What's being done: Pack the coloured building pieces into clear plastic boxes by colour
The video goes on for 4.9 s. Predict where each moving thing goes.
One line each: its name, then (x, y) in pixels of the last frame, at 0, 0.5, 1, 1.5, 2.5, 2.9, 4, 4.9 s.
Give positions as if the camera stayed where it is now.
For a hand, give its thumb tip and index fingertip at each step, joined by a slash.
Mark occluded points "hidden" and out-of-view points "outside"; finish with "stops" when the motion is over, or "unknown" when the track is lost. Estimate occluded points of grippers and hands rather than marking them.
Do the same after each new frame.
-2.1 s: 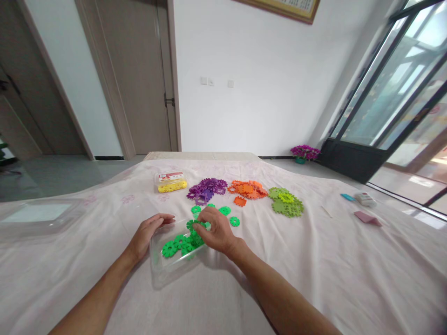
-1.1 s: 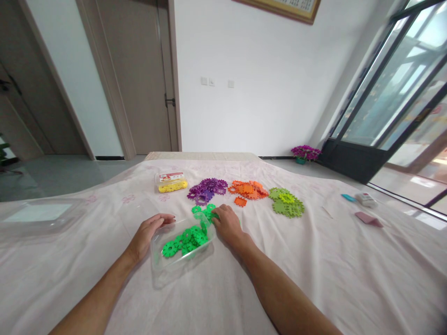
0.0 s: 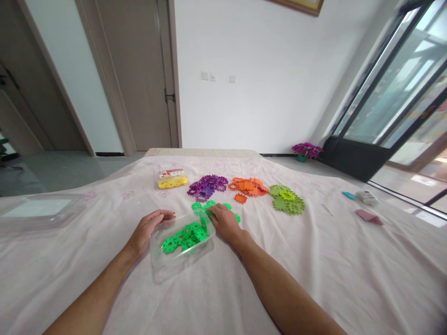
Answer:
right hand: (212, 216)/(207, 213) (212, 216)/(208, 212) (201, 213)/(199, 209) (209, 208)/(204, 207) (215, 213)/(216, 212) (218, 214)/(217, 211) (218, 206)/(215, 203) (212, 209)/(209, 208)

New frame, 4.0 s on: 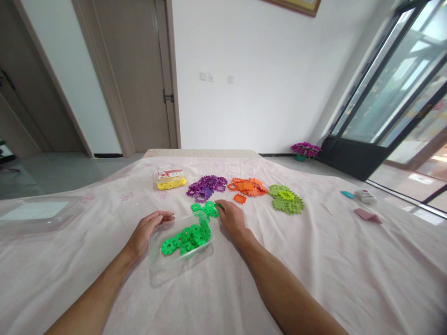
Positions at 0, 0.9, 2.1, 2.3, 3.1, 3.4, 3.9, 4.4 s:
green snowflake piece: (216, 210) (209, 212) (198, 219) (196, 221) hidden hidden hidden hidden
green snowflake piece: (226, 207) (226, 207) (226, 207) (226, 207) (226, 217) (225, 216) (221, 211) (204, 220)
right hand: (218, 207)/(215, 204) (211, 210)/(208, 208) (197, 215)/(192, 215) (198, 216)/(191, 216) (226, 225)/(224, 213) (228, 219)/(225, 213) (222, 214)/(222, 213) (200, 225)/(197, 221)

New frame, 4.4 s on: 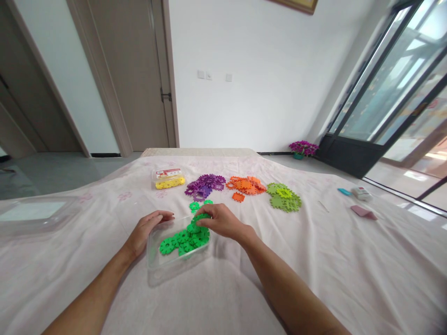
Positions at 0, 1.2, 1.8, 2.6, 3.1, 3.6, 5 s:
green snowflake piece: hidden (223, 214) (210, 207) hidden hidden hidden hidden
left hand: (165, 214)/(172, 215) (164, 214)/(172, 215) (166, 217)/(173, 217) (168, 225)/(174, 219) (167, 220)/(166, 217) stops
right hand: (198, 223)/(195, 219) (222, 219)/(223, 216) (212, 206)/(209, 206) (198, 221)/(199, 207) (208, 214)/(209, 214) (218, 209)/(215, 204) (214, 216)/(217, 211)

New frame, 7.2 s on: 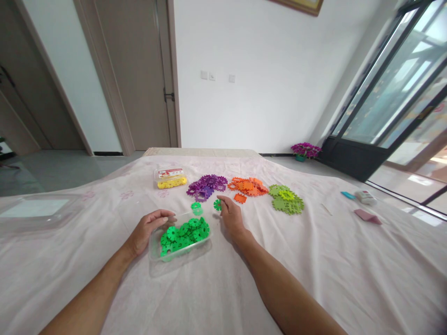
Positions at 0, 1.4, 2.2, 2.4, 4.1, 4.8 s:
clear plastic lid: (140, 208) (140, 208) (140, 208) (140, 208) (140, 208) (148, 213)
green snowflake piece: (196, 206) (194, 206) (212, 200) (200, 207) hidden hidden
left hand: (170, 218)/(173, 216) (169, 218)/(174, 216) (170, 218)/(174, 216) (170, 218)/(174, 216) (134, 209)/(132, 198) unknown
right hand: (222, 202)/(217, 197) (195, 220)/(192, 205) (218, 198)/(214, 195) (207, 201)/(202, 198) (195, 229)/(191, 211) (195, 224)/(186, 207)

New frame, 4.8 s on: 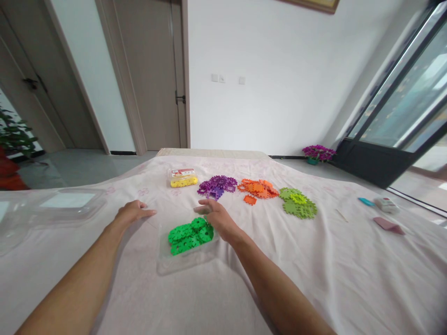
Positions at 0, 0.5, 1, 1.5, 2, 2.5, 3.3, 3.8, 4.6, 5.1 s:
clear plastic box: (189, 241) (192, 240) (192, 240) (192, 240) (191, 240) (191, 241) (192, 240) (192, 240) (194, 240) (196, 235)
clear plastic lid: (164, 210) (172, 214) (192, 224) (191, 232) (192, 234) (192, 234) (193, 234) (193, 234) (194, 234) (196, 229)
right hand: (208, 223)/(199, 206) (212, 206)/(207, 205) (214, 204)/(207, 205) (218, 217)/(210, 206) (221, 228)/(216, 212) (218, 233)/(225, 236) (215, 240)/(226, 241) (214, 238)/(225, 242) (218, 221)/(221, 227) (219, 220)/(220, 224)

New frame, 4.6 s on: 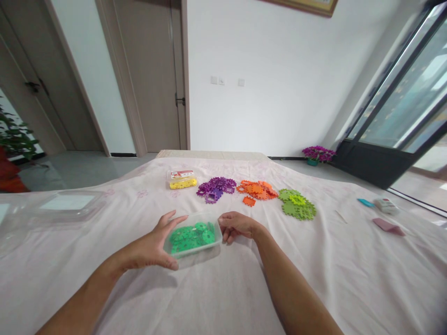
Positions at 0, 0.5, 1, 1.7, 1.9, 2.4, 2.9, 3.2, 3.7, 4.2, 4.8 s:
clear plastic box: (193, 241) (194, 236) (160, 211) (159, 196) stops
clear plastic lid: (193, 235) (194, 230) (159, 207) (158, 192) stops
clear box with white label: (68, 207) (68, 207) (68, 207) (68, 207) (68, 207) (68, 207) (68, 207) (63, 207) (51, 211) (45, 210) (99, 232)
left hand: (176, 266)/(187, 218) (176, 249)/(188, 220) (154, 218)/(147, 202) (155, 202)/(146, 190) (158, 200)/(150, 188) (135, 188)/(132, 185) (104, 208)/(104, 198) (100, 209)/(98, 202) (91, 208)/(87, 205) (82, 208)/(81, 204) (126, 231)/(129, 230)

